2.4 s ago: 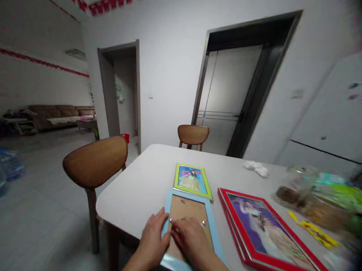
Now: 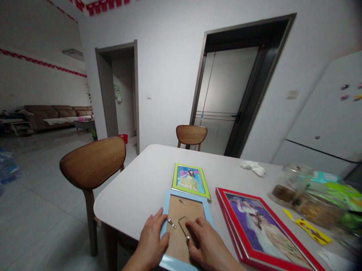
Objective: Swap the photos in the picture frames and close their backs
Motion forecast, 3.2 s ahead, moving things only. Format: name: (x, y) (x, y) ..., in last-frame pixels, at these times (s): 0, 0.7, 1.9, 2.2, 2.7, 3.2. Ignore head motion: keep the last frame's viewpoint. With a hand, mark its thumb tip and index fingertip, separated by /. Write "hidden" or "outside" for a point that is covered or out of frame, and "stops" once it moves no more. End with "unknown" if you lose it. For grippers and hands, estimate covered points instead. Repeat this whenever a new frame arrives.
left hand: (164, 234)/(168, 216) (164, 233)/(169, 217) (165, 232)/(168, 216) (164, 232)/(170, 221) (164, 232)/(169, 219) (168, 228)/(168, 215)
right hand: (191, 240)/(185, 230) (191, 241)/(185, 232) (190, 235)/(185, 228) (205, 236)/(199, 231) (198, 232)/(196, 229) (199, 241)/(193, 223)

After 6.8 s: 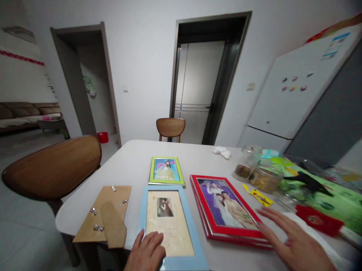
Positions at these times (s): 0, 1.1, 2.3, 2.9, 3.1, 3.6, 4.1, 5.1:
light blue picture frame: (168, 224) (168, 216) (163, 221) (150, 227) (159, 223) (163, 220) stops
brown backing board with stand: (106, 215) (106, 215) (106, 215) (106, 215) (106, 215) (106, 215) (108, 215) (158, 212)
pink portrait photo with cream reverse: (167, 222) (146, 206) (134, 218) (165, 213) (171, 221) (166, 221) (162, 219) (186, 202)
left hand: (160, 261)/(164, 254) (143, 219)/(144, 200) (123, 248)/(137, 227) (135, 235)/(134, 214) (146, 259)/(145, 226) outside/(154, 240) (93, 242)/(102, 229) (146, 252)/(148, 226)
right hand: (259, 223)/(257, 213) (183, 209)/(184, 198) (183, 221)/(183, 209) (174, 204)/(173, 195) (178, 209)/(176, 197) (174, 208)/(176, 205) (152, 220)/(152, 208) (171, 241)/(170, 220)

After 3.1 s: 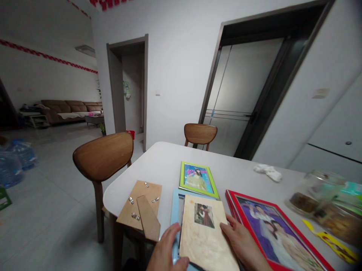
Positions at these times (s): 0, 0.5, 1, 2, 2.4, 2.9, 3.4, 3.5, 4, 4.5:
brown backing board with stand: (141, 205) (141, 205) (143, 206) (196, 218) (201, 221) (194, 224) (193, 224) (193, 223) (194, 226) (197, 229)
pink portrait photo with cream reverse: (205, 232) (199, 230) (198, 227) (232, 217) hidden hidden hidden hidden hidden hidden
left hand: (182, 261)/(179, 227) outside/(189, 245) (131, 226)/(139, 217) (185, 253)/(185, 229) (190, 253)/(189, 235) (185, 268)/(185, 254) (183, 270)/(184, 254) (182, 269)/(184, 252) outside/(183, 256) outside/(184, 256)
right hand: (218, 222)/(213, 209) (210, 219)/(211, 217) (189, 224)/(187, 212) (216, 253)/(212, 231) (221, 260)/(217, 239) (211, 256)/(204, 239) (197, 252)/(190, 249) (194, 248)/(189, 249) (207, 239)/(198, 228) (214, 229)/(209, 226)

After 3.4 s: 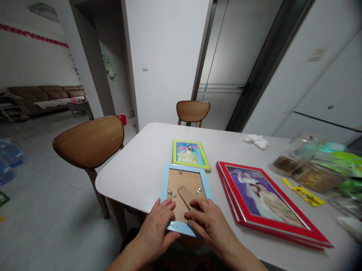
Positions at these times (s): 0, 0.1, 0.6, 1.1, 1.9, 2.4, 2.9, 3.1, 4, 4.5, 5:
light blue picture frame: (186, 196) (185, 196) (186, 199) (190, 201) (188, 200) (188, 200) (189, 196) (194, 174) (258, 192) stops
brown backing board with stand: (186, 196) (185, 195) (186, 198) (189, 199) (187, 199) (185, 200) (188, 196) (185, 163) hidden hidden hidden
pink portrait photo with cream reverse: hidden hidden hidden hidden hidden hidden hidden (200, 172) (257, 191) stops
lime green picture frame: (190, 154) (190, 154) (190, 154) (190, 154) (190, 154) (190, 154) (190, 154) (190, 154) (190, 154) (181, 171) (176, 187)
blue photo of girl with cream reverse: (189, 154) (189, 154) (189, 154) (189, 154) (189, 154) (189, 154) (189, 154) (189, 154) (189, 154) (181, 170) (175, 185)
left hand: (177, 235)/(178, 222) (176, 235)/(177, 221) (177, 237)/(177, 224) (179, 237)/(178, 224) (179, 239)/(177, 226) (176, 240)/(176, 222) (172, 232)/(177, 214) (194, 211)/(192, 200) (222, 188)/(219, 174) (179, 197)/(180, 187) (190, 212)/(190, 200)
right hand: (189, 219)/(183, 217) (186, 216)/(182, 217) (198, 207)/(190, 199) (204, 197)/(200, 195) (178, 190)/(174, 188) (183, 172)/(186, 175) (210, 175)/(206, 177) (208, 190)/(196, 191) (287, 188)/(281, 188) (219, 200)/(212, 183) (205, 196)/(203, 183)

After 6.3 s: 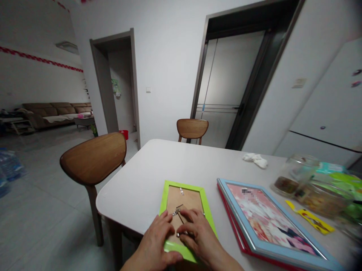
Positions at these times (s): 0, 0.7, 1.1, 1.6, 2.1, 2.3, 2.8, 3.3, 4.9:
lime green picture frame: (187, 218) (186, 220) (187, 219) (187, 221) (187, 221) (188, 220) (191, 224) (191, 224) (190, 218)
brown backing board with stand: (186, 214) (186, 218) (185, 217) (186, 218) (185, 219) (186, 218) (180, 210) (158, 207) (132, 206)
blue photo of girl with cream reverse: hidden hidden hidden hidden hidden hidden hidden (191, 218) (161, 208)
left hand: (178, 261)/(176, 235) (176, 259)/(170, 243) (177, 259)/(169, 243) (176, 260)/(169, 243) (174, 261)/(169, 243) (174, 258)/(171, 235) (167, 213)/(167, 204) (145, 202)/(146, 205) (146, 218)/(144, 204)
right hand: (182, 238)/(177, 237) (204, 210)/(198, 213) (185, 195)/(182, 195) (184, 195)/(179, 190) (179, 211)/(176, 204) (187, 223)/(184, 210) (187, 217)/(181, 205) (200, 219)/(196, 206) (213, 219)/(211, 204)

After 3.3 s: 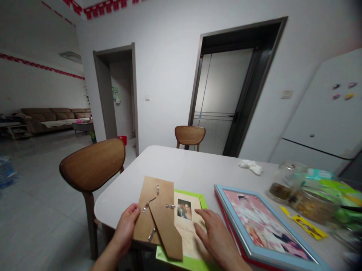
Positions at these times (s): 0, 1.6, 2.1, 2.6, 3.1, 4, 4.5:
brown backing board with stand: (157, 212) (133, 210) stops
blue photo of girl with cream reverse: (189, 224) (159, 214) (164, 215) (163, 214) (161, 201) (199, 218) (196, 214)
white backing sheet: hidden hidden (148, 202) (145, 205) (149, 196) (184, 233) (192, 241)
left hand: (144, 207)/(145, 210) (145, 224)/(143, 210) (148, 239)/(153, 214) (149, 248)/(163, 220) (147, 214)/(158, 203) (174, 241)/(172, 217) (176, 256)/(177, 222)
right hand: (198, 224)/(194, 212) (211, 225)/(208, 210) (204, 222)/(203, 209) (177, 214)/(175, 202) (180, 202)/(179, 194) (208, 210)/(201, 203) (204, 206)/(197, 200)

